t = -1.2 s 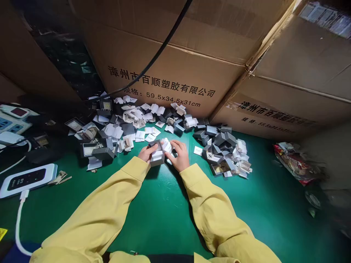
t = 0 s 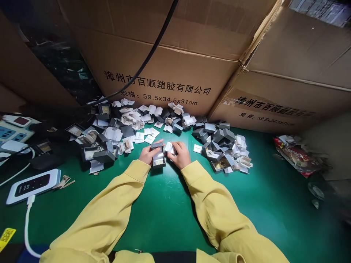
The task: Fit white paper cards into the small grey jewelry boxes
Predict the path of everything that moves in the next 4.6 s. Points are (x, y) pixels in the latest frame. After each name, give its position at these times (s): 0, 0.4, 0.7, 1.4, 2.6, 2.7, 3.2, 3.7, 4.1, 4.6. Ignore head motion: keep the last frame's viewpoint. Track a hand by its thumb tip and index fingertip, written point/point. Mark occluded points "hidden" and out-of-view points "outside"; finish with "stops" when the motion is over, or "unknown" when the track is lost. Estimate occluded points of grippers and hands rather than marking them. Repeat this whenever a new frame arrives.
small grey hinged jewelry box: (158, 157) (159, 160) (159, 154) (152, 153) (154, 149) (154, 149) (155, 149) (157, 151) stops
left hand: (162, 148)/(165, 143) (163, 150)/(166, 147) (160, 144)/(166, 143) (156, 148)/(154, 136) (159, 158)/(159, 142) (160, 158)/(159, 142) (160, 153)/(161, 139) (155, 148)/(158, 138) (155, 147)/(161, 139) (154, 159)/(158, 146)

